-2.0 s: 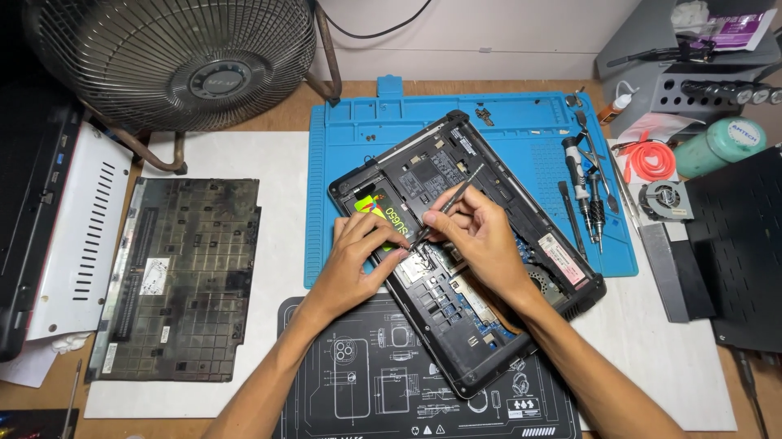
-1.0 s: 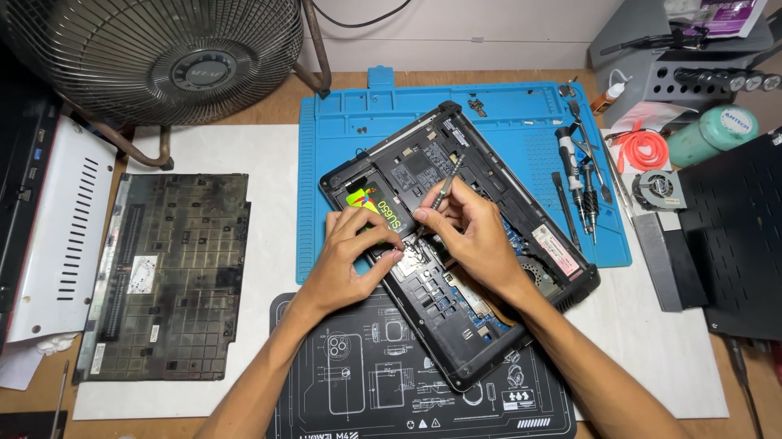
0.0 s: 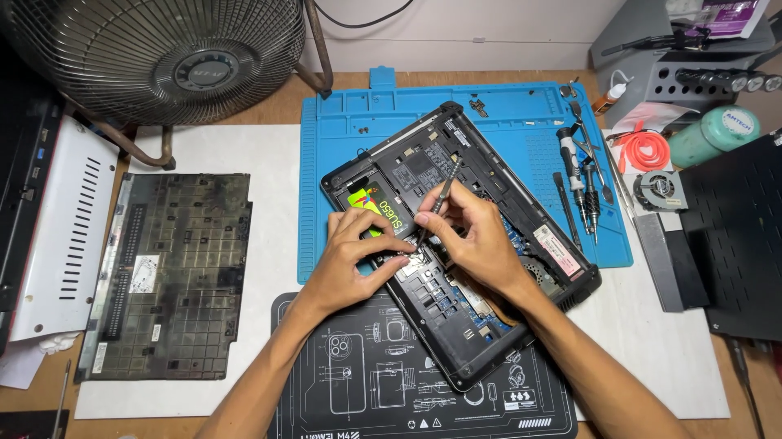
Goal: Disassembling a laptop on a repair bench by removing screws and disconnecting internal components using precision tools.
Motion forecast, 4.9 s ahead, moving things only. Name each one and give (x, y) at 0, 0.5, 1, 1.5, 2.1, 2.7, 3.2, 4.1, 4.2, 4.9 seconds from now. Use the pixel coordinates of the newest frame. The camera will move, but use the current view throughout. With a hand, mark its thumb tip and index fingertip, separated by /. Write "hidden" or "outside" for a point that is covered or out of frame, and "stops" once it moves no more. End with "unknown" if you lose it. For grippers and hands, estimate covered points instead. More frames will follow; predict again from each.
left hand: (408, 261)/(411, 254) (410, 265)/(410, 257) (410, 266)/(410, 256) (407, 262)/(407, 242) (408, 257)/(407, 228) (402, 246)/(406, 239) (402, 244)/(407, 232) (403, 242)/(408, 234) (404, 239)/(405, 237) (406, 235)/(405, 237)
right hand: (418, 216)/(419, 210) (424, 212)/(425, 210) (429, 203)/(429, 201) (426, 205)/(428, 201) (421, 211)/(423, 203) (426, 205)/(426, 191) (426, 207)/(426, 199) stops

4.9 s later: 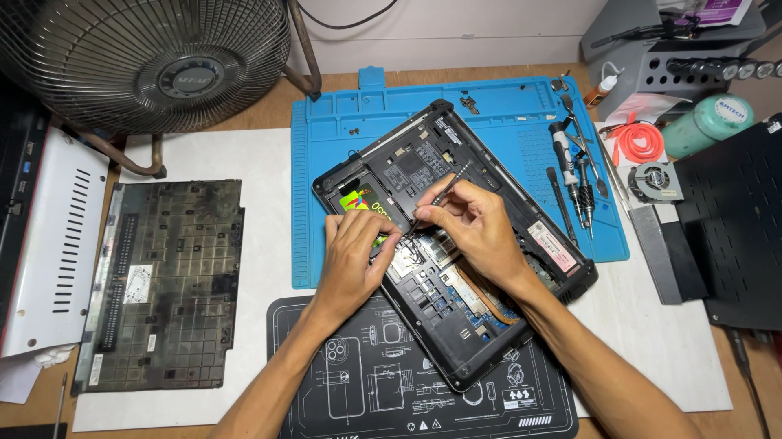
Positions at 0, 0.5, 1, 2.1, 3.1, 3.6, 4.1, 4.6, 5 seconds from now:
thin metal pry tool: (436, 200) (437, 195) (454, 186) (438, 210) (441, 203) (447, 200) (449, 194) (441, 209) (449, 200)
left hand: (399, 236)/(398, 238) (393, 232)/(393, 234) (403, 253)/(402, 245) (406, 264)/(405, 259) (399, 247)/(394, 249) (404, 249)/(404, 235) (413, 267)/(401, 257) (406, 259)/(401, 258) (408, 258)/(401, 249)
right hand: (416, 209)/(418, 201) (413, 204)/(413, 194) (435, 203)/(431, 187) (422, 233)/(419, 219) (421, 220)/(420, 205) (425, 215)/(426, 204) (428, 206)/(428, 192) (422, 231)/(419, 218) (429, 220)/(429, 209)

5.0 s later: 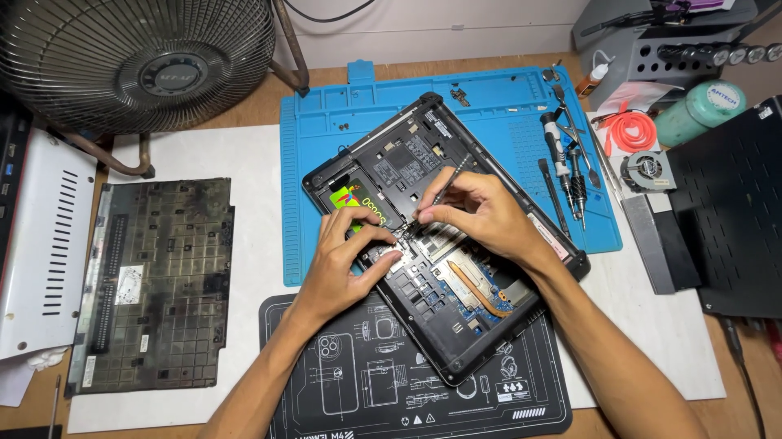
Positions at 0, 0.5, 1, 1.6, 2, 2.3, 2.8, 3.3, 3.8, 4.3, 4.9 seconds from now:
thin metal pry tool: (439, 195) (441, 191) (494, 145) (469, 168) (465, 177) (467, 176) (471, 177) (472, 175) (482, 160) stops
thin black laptop cable: (402, 232) (403, 231) (403, 230) (415, 223) (425, 218) (427, 217) (427, 215) (430, 215) (432, 213) stops
left hand: (399, 254)/(392, 245) (392, 242)/(391, 239) (389, 237)/(390, 231) (401, 245)/(401, 229) (413, 222)/(403, 229) (416, 222)/(407, 226) (419, 213)/(408, 214) (420, 218)/(410, 219) (423, 223)/(416, 223) (423, 218)/(416, 212) (421, 213)/(419, 205)
right hand: (419, 215)/(418, 204) (421, 207)/(419, 196) (478, 148)/(475, 142) (452, 191)/(448, 169) (450, 197)/(447, 176) (450, 195)/(448, 174) (450, 191)/(450, 180) (452, 190)/(451, 174) (463, 177)/(462, 156) (460, 178)/(461, 158) (466, 173)/(465, 154)

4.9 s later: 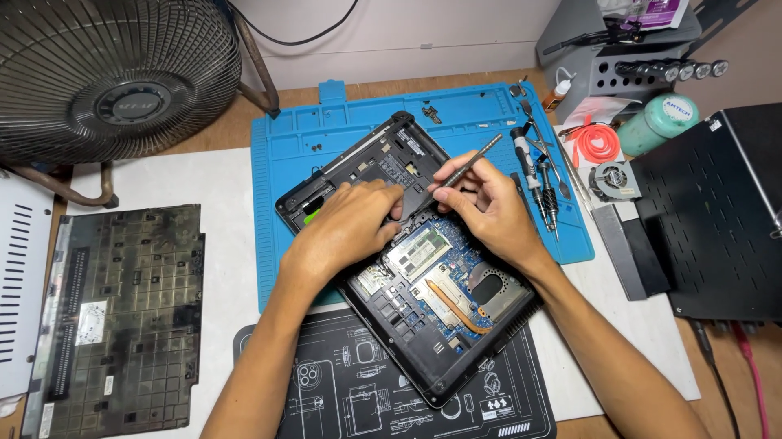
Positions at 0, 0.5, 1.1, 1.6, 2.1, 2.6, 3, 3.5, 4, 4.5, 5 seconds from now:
thin metal pry tool: (456, 177) (424, 211) (418, 221) (424, 218) (430, 211) (431, 206) (437, 194) (435, 198) (431, 204) (447, 189) (471, 165)
thin black laptop cable: (404, 226) (379, 238) (374, 235) (378, 234) (382, 233) (382, 235) (398, 237) (395, 237) (397, 233) (395, 226) (417, 213)
left hand: (395, 231)/(393, 223) (365, 247)/(353, 246) (361, 252)/(346, 251) (365, 234)/(351, 244) (369, 242)/(359, 246) (365, 242)/(359, 245) (382, 247)/(365, 258) (383, 256)/(368, 258) (392, 216)/(371, 239) (380, 206)/(379, 220) (410, 204)/(398, 212)
right hand: (436, 190)/(435, 172) (405, 229)/(401, 212) (396, 240)/(392, 223) (399, 232)/(399, 222) (406, 222)/(408, 217) (413, 222)/(411, 206) (420, 210)/(416, 193) (418, 215)/(412, 200) (415, 217)/(410, 207) (426, 203)/(423, 193) (452, 180)/(449, 166)

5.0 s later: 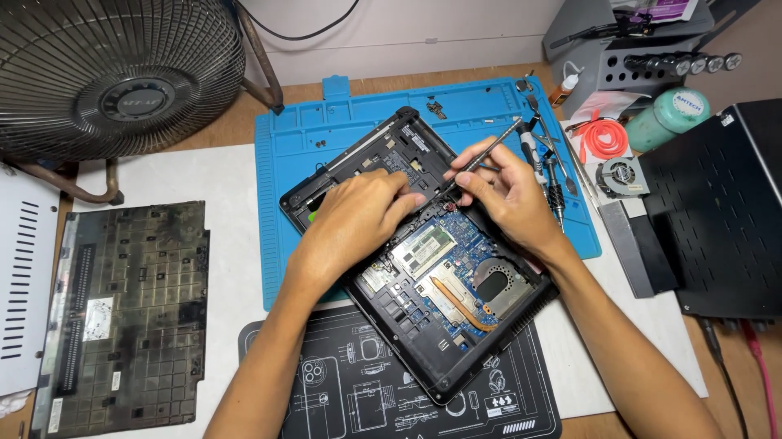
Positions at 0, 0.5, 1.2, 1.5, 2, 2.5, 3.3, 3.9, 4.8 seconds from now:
thin metal pry tool: (477, 161) (471, 166) (432, 217) (427, 221) (439, 211) (428, 225) (437, 220) (457, 199) (477, 158)
thin black laptop cable: (422, 210) (418, 217) (396, 227) (395, 228) (397, 226) (396, 228) (395, 227) (404, 215) (422, 208)
left hand: (415, 200)/(403, 208) (404, 245)/(400, 226) (383, 238)/(379, 234) (382, 237)/(378, 233) (384, 234)/(377, 232) (385, 233)/(378, 231) (384, 231)/(378, 229) (389, 215)/(388, 225) (405, 218)/(399, 222)
right hand: (457, 176)/(454, 162) (454, 179)/(450, 166) (412, 230)/(408, 220) (407, 234)/(404, 228) (415, 226)/(413, 222) (406, 237)/(404, 235) (413, 231)/(410, 235) (426, 213)/(429, 211) (460, 173)/(455, 159)

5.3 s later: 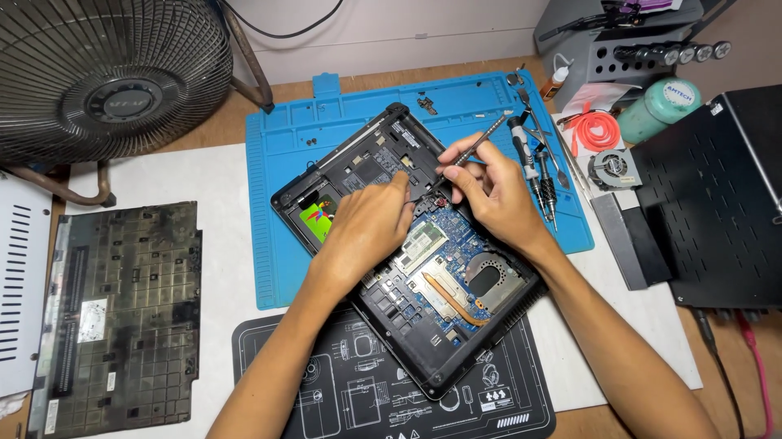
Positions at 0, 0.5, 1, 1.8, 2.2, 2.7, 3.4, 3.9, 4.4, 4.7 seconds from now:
thin metal pry tool: (470, 151) (460, 160) (464, 159) (446, 180) (446, 182) (445, 183) (455, 175) (462, 168) (445, 186) (443, 189)
thin black laptop cable: (420, 200) (422, 196) (423, 192) (407, 199) (409, 198) (409, 197) (418, 189) (419, 187) (401, 203) (401, 204)
left hand: (407, 209)/(404, 204) (410, 190)/(408, 190) (414, 195)/(406, 194) (398, 209)/(379, 218) (399, 209)/(385, 214) (400, 210)/(386, 214) (410, 195)/(402, 199) (413, 195)/(408, 196) (386, 209)/(381, 212) (388, 211)/(381, 213)
right hand: (449, 169)/(444, 158) (441, 174)/(436, 160) (442, 171)/(440, 162) (431, 190)/(425, 189) (432, 189)/(425, 190) (430, 190)/(423, 191) (435, 181)/(429, 185) (442, 177)/(437, 178) (425, 199)/(420, 193) (423, 200)/(417, 197)

